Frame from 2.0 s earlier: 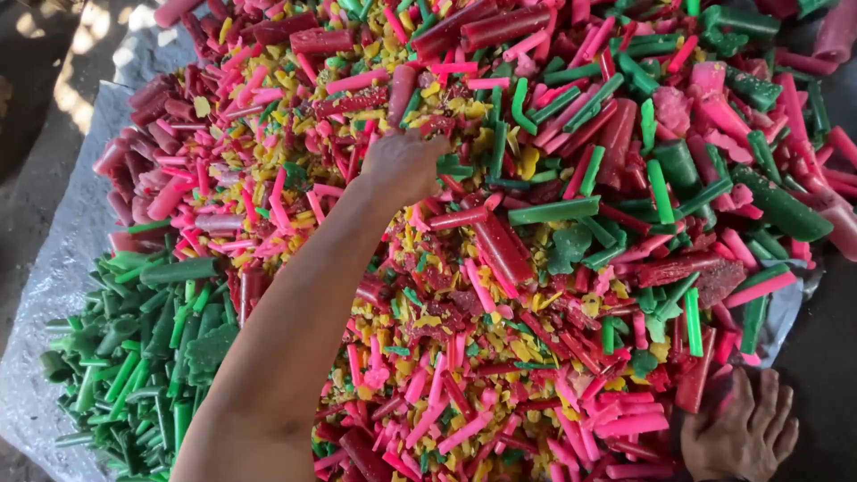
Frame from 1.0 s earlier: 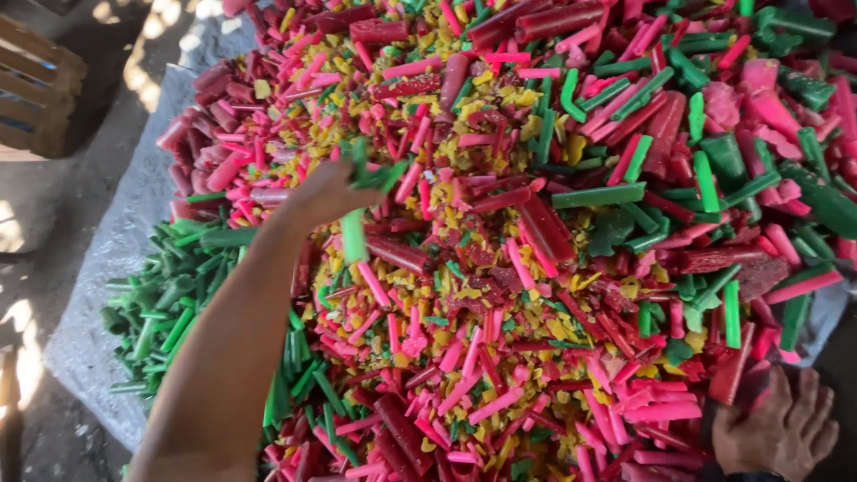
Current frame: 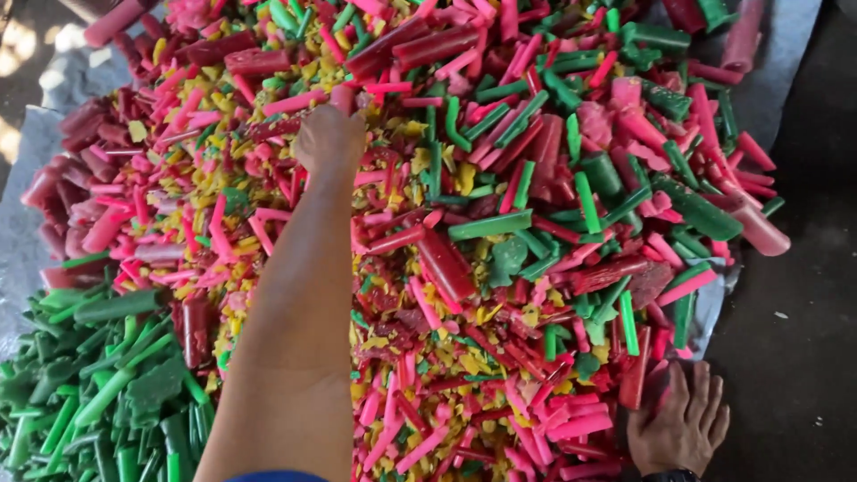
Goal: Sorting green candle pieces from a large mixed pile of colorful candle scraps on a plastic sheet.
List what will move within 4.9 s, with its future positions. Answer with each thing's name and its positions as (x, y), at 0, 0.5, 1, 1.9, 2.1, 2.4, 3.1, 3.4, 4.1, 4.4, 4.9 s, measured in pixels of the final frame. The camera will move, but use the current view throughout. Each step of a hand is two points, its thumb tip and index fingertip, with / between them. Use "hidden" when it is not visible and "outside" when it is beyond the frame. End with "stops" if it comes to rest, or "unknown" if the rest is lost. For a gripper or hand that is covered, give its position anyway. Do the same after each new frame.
handful of green candle sticks: hidden hidden (381, 68) (477, 89) (493, 104) (530, 88) (203, 295) hidden hidden hidden hidden
left hand: (361, 116)/(341, 130) (397, 130)/(390, 123) (399, 82)/(382, 73) (477, 117)/(467, 98) (489, 133)/(483, 105) (517, 103)/(507, 99) (204, 316)/(190, 285) (265, 245)/(258, 225) (484, 188)/(488, 178) (485, 195)/(498, 172) (435, 152)/(442, 141)

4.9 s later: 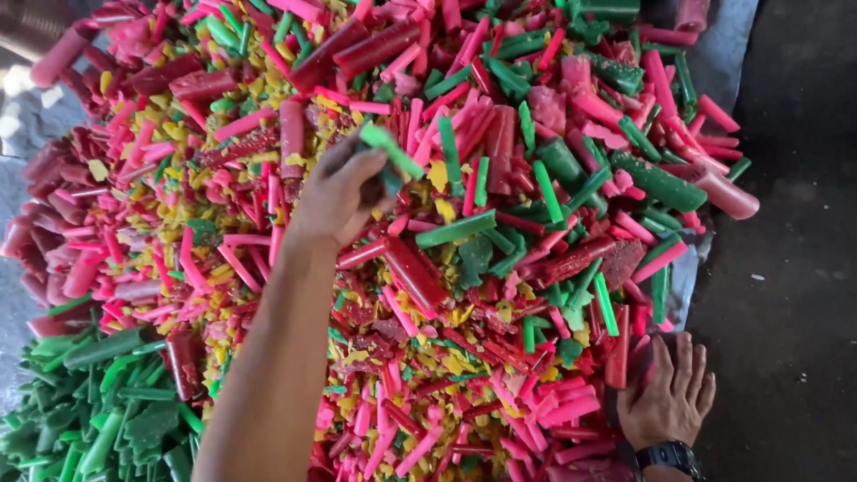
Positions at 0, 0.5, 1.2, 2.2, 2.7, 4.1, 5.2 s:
handful of green candle pieces: (388, 154) (474, 188) (499, 154) (459, 185) (183, 303) hidden hidden
handful of long green candles: hidden hidden hidden hidden hidden (520, 48) (330, 152)
left hand: (380, 154)/(387, 141) (471, 187)/(463, 176) (478, 173)/(490, 144) (444, 210)/(430, 194) (187, 318)/(153, 320) (493, 53)/(490, 44) (314, 185)/(305, 186)

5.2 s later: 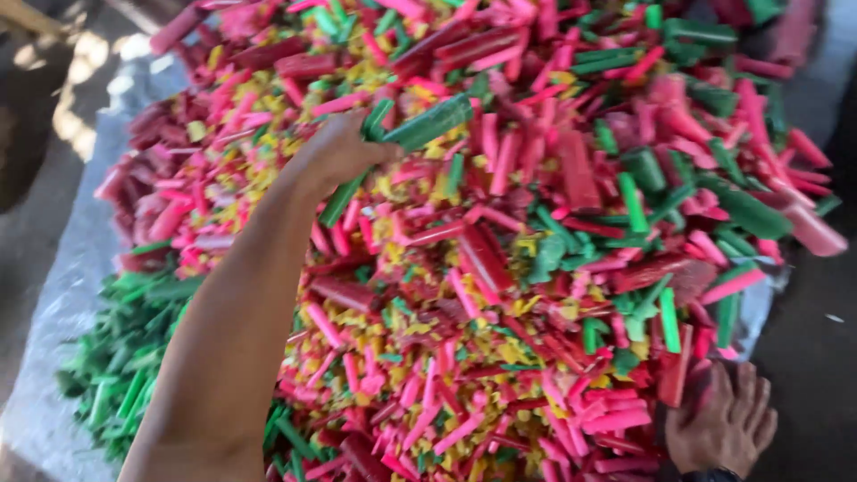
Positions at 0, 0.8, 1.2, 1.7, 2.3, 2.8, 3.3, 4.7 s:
handful of green sticks and flat wax: hidden hidden hidden (544, 159) (499, 220) (534, 204) (525, 180) hidden
left hand: (395, 159)/(386, 159) (200, 256)/(171, 227) (539, 151)/(531, 152) (546, 173)/(515, 181) (504, 221)/(516, 204) (512, 201)/(519, 196) (520, 190)/(501, 164) (510, 225)/(509, 222)

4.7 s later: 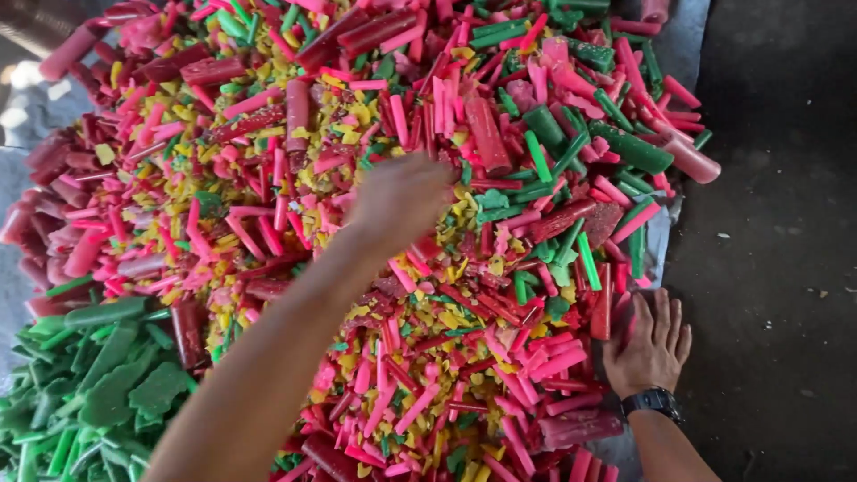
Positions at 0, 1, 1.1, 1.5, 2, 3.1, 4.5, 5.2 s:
handful of green candle pieces: hidden (544, 151) (538, 145) (500, 186) hidden hidden hidden hidden
thick dark green candle stub: (545, 129) (545, 129) (545, 129) (545, 129) (545, 129) (545, 129) (604, 169) (537, 164)
left hand: (428, 190)/(428, 189) (541, 188)/(556, 163) (541, 182)/(551, 160) (498, 184)/(492, 180) (506, 200)/(511, 192) (289, 223)/(293, 209) (592, 144)/(582, 137) (515, 158)/(504, 156)

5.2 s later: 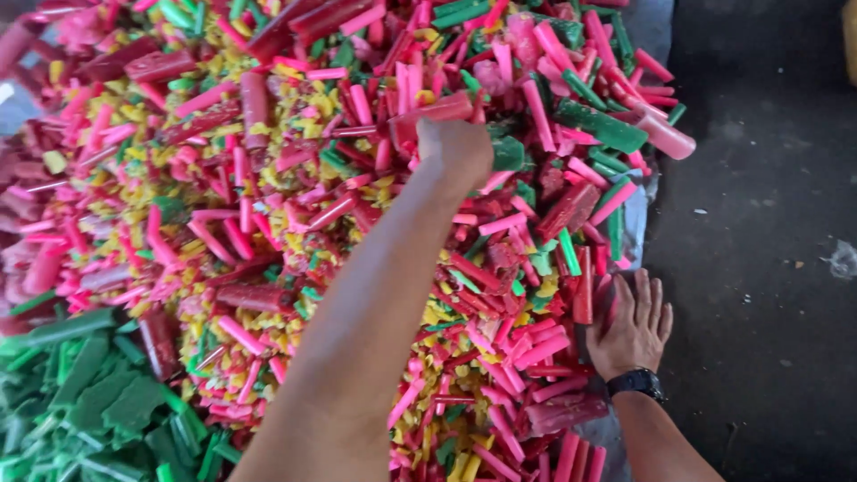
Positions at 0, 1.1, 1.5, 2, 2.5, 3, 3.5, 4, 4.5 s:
speckled green candle chunk: (562, 32) (562, 32) (562, 32) (562, 32) (562, 32) (562, 32) (562, 32) (566, 80) (759, 0)
thick red candle: (433, 115) hidden hidden hidden hidden (459, 141) stops
left hand: (480, 148)/(470, 145) (19, 398)/outside outside outside outside outside (471, 239)/(466, 229) (513, 197)/(501, 183) (501, 201)/(487, 178)

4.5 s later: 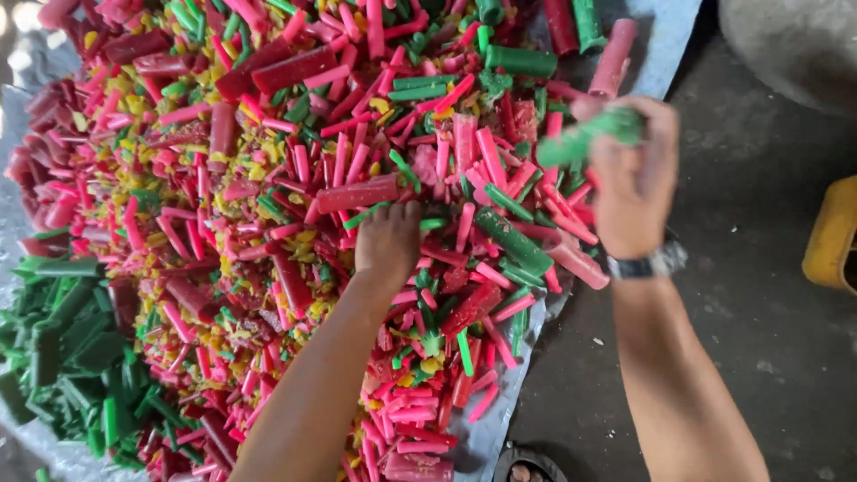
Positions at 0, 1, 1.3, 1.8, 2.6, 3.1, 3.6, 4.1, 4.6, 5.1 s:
large flat dark green candle: (513, 241) (507, 237) (269, 356) hidden hidden hidden hidden hidden hidden hidden
handful of green candle pieces: (428, 225) (349, 260) (148, 393) hidden hidden hidden hidden hidden hidden hidden
handful of green candle sticks: hidden hidden hidden hidden hidden (353, 252) (322, 236) (430, 281) (425, 280) (439, 323)
handful of small green candle pieces: hidden hidden hidden hidden hidden (438, 315) (398, 155) (534, 230) (512, 273) (605, 243)
left hand: (416, 227)/(406, 206) (357, 264)/(355, 244) (143, 389)/(162, 383) (118, 409)/(128, 399) (327, 306)/(323, 288) (341, 262)/(333, 254) (324, 248)/(311, 242) (409, 273)/(409, 276) (406, 291)/(400, 275) (443, 351)/(426, 320)
right hand: (590, 143)/(605, 109) (488, 239)/(505, 204) (244, 331)/(263, 330) (230, 397)/(230, 373) (386, 323)/(389, 300) (420, 343)/(425, 312) (410, 166)/(416, 149) (515, 241)/(529, 229) (515, 280)/(511, 265) (577, 255)/(590, 244)

